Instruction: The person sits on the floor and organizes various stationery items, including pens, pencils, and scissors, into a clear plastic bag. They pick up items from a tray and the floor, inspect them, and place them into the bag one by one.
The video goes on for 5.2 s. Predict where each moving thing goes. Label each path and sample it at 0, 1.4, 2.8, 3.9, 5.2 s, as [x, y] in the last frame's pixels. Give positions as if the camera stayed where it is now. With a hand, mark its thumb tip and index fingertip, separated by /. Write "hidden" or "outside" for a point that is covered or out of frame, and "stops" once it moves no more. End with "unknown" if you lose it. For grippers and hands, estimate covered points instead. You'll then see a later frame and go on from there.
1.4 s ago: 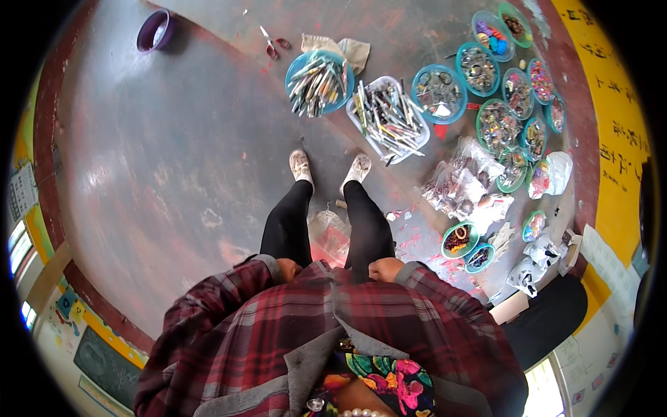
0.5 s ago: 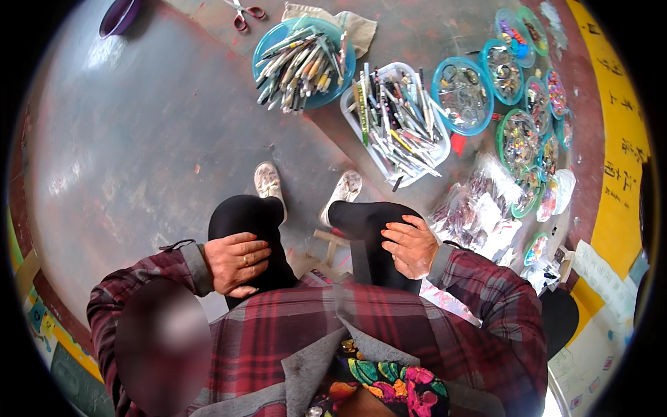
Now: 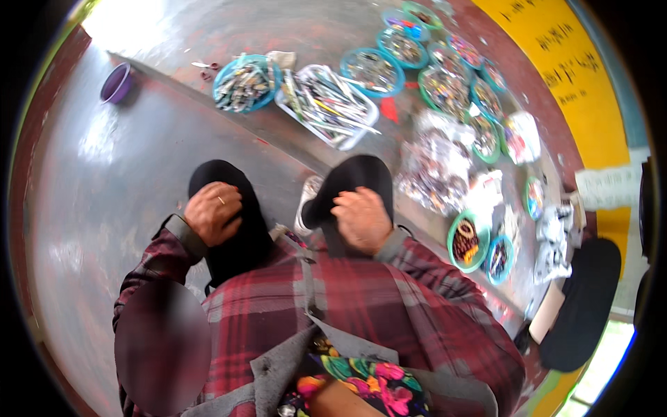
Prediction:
clear plastic zip bag: hidden hidden [478, 193] [309, 156] [264, 163]
left hand: [234, 219]/[239, 204] [274, 235]/[278, 233] [270, 236]/[269, 234] [266, 175]/[237, 125] [248, 159]/[258, 152]
right hand: [340, 221]/[335, 212] [409, 200]/[409, 192] [482, 206]/[481, 207] [369, 170]/[368, 165] [445, 163]/[444, 160]

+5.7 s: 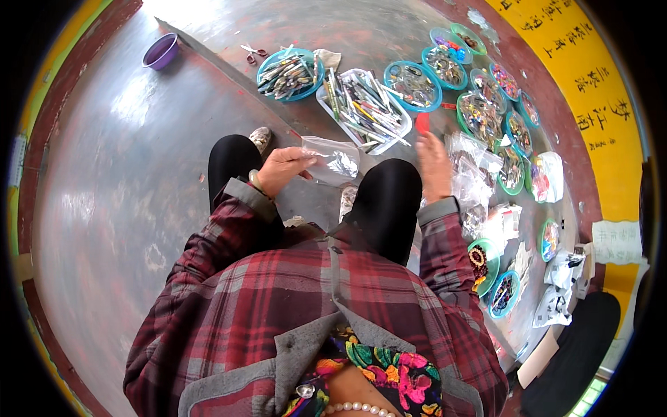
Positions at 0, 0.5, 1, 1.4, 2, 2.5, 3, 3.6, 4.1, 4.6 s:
clear plastic zip bag: [330, 161] [324, 179] [321, 164] [320, 156] [326, 163] [323, 172] [323, 153] [326, 162] [327, 166] [330, 178]
white pen with grey markings: hidden hidden hidden hidden hidden hidden hidden hidden [379, 127] [333, 164]
left hand: [310, 160]/[318, 158] [304, 179]/[314, 180] [299, 145]/[294, 136] [319, 154]/[320, 157] [316, 160]/[314, 159] [302, 171]/[314, 162] [309, 148]/[306, 149] [310, 155]/[306, 155] [313, 156]/[311, 156] [323, 164]/[321, 163]
right hand: [419, 147]/[426, 134] [339, 175]/[333, 172] [344, 160]/[345, 159] [326, 161]/[333, 161] [336, 155]/[340, 155] [333, 167]/[333, 163] [374, 134]/[374, 126] [402, 149]/[404, 144] [409, 132]/[407, 126] [339, 167]/[338, 160]

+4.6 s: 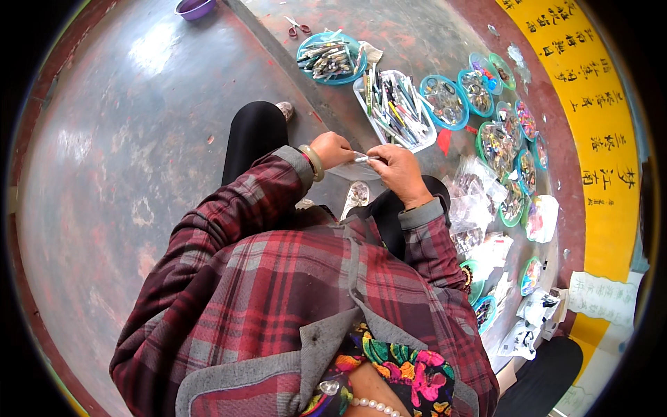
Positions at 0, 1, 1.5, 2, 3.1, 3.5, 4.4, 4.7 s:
clear plastic zip bag: [354, 170] [365, 179] [368, 172] [368, 164] [363, 144] [366, 144] [367, 155] [366, 162]
white pen with grey markings: [366, 158] [363, 162] [361, 147] [360, 150] [339, 130] [342, 132] [350, 141] hidden
pale pink pen: hidden hidden hidden hidden hidden hidden [411, 150] [392, 158]
left hand: [351, 155]/[347, 153] [361, 173]/[358, 174] [361, 163]/[359, 161] [358, 162]/[355, 164] [349, 142]/[349, 140] [352, 146]/[353, 141] [357, 154]/[360, 148] [357, 158]/[361, 154]
right hand: [371, 162]/[371, 155] [375, 165]/[371, 156] [387, 150]/[382, 147] [384, 153]/[381, 153] [413, 141]/[417, 137] [418, 132]/[417, 132] [436, 159]/[438, 154] [423, 156]/[418, 149]

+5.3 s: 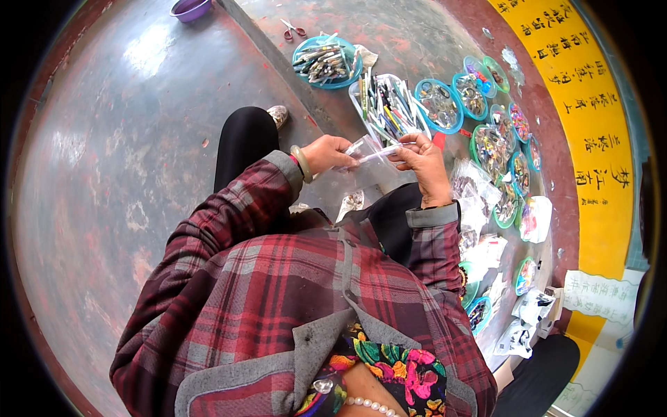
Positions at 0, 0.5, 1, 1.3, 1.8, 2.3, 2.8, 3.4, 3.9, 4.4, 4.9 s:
clear plastic zip bag: [362, 165] [353, 164] [361, 152] [357, 154] [338, 126] [342, 139] [347, 141] [351, 144] [355, 165] [353, 173] [353, 175]
pale pink pen: [373, 156] [348, 161] hidden hidden hidden hidden hidden hidden hidden hidden hidden
white patterned pen: hidden hidden hidden hidden hidden hidden [431, 136] [388, 179] [399, 176] [402, 166] [385, 167]
left hand: [355, 163]/[358, 160] [359, 162]/[364, 159] [358, 151]/[368, 140] [356, 155]/[365, 143] [334, 124]/[338, 124] [337, 132]/[339, 131] [343, 135]/[345, 133] [348, 141]/[350, 140] [352, 168]/[357, 162] [352, 176]/[358, 170] [354, 176]/[359, 172]
right hand: [398, 148]/[399, 142] [374, 149]/[373, 141] [392, 144]/[386, 132] [383, 142]/[378, 141] [422, 114]/[415, 116] [405, 129]/[407, 125] [451, 126]/[444, 124] [385, 203]/[376, 193] [432, 176]/[432, 171] [435, 168]/[434, 164] [411, 162]/[406, 153]

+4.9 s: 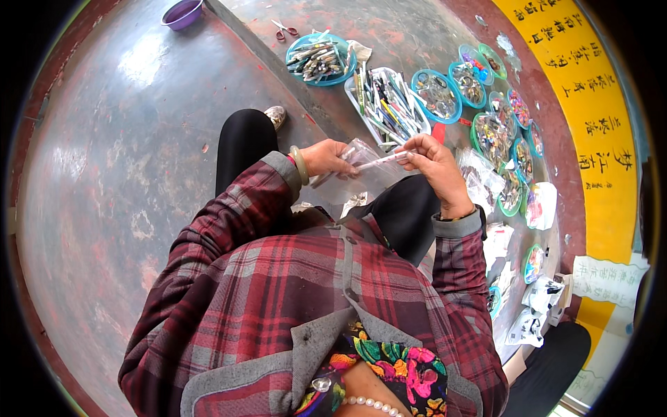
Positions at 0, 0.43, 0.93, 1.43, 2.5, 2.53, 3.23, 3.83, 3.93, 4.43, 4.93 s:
clear plastic zip bag: [352, 171] [350, 164] [347, 163] [337, 150] [346, 149] [346, 150] [350, 144] [354, 161] [355, 164] [353, 163] [349, 160]
white patterned pen: [384, 161] [353, 163] hidden hidden hidden hidden hidden hidden hidden hidden hidden
blue and clear pen: hidden hidden hidden hidden [408, 113] [411, 114] [370, 197] [397, 162] [401, 164] [387, 166] [355, 162]
left hand: [353, 172]/[359, 167] [356, 167]/[362, 163] [354, 165]/[359, 162] [338, 146]/[340, 144] [347, 146]/[349, 145] [347, 147]/[349, 146] [347, 143]/[352, 138] [352, 164]/[358, 153] [352, 167]/[358, 155] [352, 172]/[362, 162] [355, 166]/[365, 159]
right hand: [409, 154]/[404, 146] [378, 151]/[376, 145] [370, 149]/[370, 145] [415, 122]/[416, 120] [419, 100]/[418, 101] [427, 103]/[425, 103] [371, 204]/[360, 196] [428, 176]/[423, 168] [432, 175]/[425, 168] [421, 165]/[414, 159] [381, 150]/[378, 144]

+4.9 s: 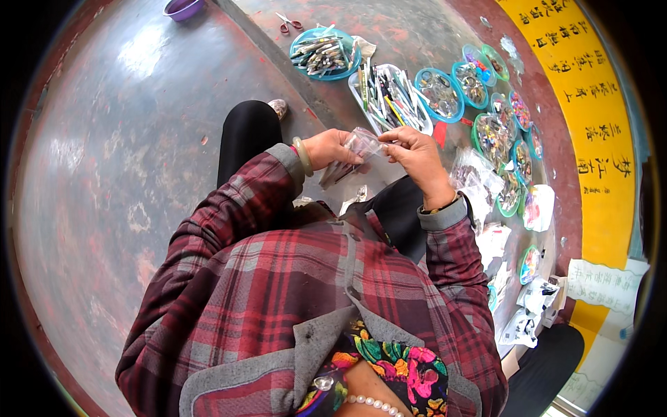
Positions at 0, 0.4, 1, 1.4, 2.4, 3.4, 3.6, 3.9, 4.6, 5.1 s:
clear plastic zip bag: [353, 155] [351, 153] [360, 147] [359, 142] [344, 128] [350, 131] [352, 135] [359, 147] [351, 151] [351, 151]
cream white pen: hidden hidden hidden hidden hidden [397, 106] [422, 106] [414, 129] [382, 144] [364, 154]
left hand: [359, 162]/[369, 155] [357, 155]/[367, 148] [355, 145]/[367, 130] [356, 143]/[366, 129] [344, 126]/[347, 122] [352, 130]/[354, 125] [353, 136]/[355, 127] [355, 151]/[360, 139] [356, 153]/[362, 146] [358, 151]/[365, 145]
right hand: [386, 147]/[383, 140] [382, 140]/[380, 129] [383, 138]/[380, 125] [382, 127]/[376, 128] [378, 117]/[385, 120] [403, 106]/[405, 106] [444, 111]/[444, 109] [447, 125]/[449, 120] [397, 135]/[398, 131] [377, 144]/[376, 136]

